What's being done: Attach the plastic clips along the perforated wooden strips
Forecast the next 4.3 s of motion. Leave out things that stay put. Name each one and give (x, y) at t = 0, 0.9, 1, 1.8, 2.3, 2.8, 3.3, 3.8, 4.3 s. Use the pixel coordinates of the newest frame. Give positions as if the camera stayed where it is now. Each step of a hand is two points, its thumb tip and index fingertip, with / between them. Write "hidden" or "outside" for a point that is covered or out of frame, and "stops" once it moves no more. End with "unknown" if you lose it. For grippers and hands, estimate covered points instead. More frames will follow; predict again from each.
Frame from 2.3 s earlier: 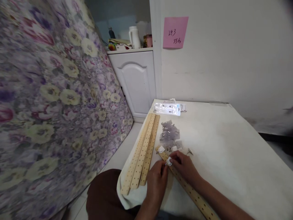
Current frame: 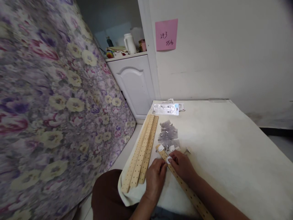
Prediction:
white plastic clip with metal hook: (187, 152) (187, 152) (187, 152) (188, 150) (190, 149) (181, 165) (180, 181) (183, 182) (181, 176)
left hand: (166, 164)/(167, 165) (166, 165)/(167, 165) (166, 165)/(167, 165) (163, 169)/(163, 166) (164, 171)/(164, 169) (180, 180)/(175, 161) (178, 181)/(176, 173) (183, 185)/(180, 182) (179, 181)/(180, 180)
right hand: (171, 159)/(170, 159) (174, 158)/(171, 154) (175, 157)/(172, 155) (191, 153)/(189, 147) (194, 149)/(192, 150) (184, 164)/(186, 168) (182, 178)/(183, 179) (186, 179)/(186, 178) (184, 173)/(182, 174)

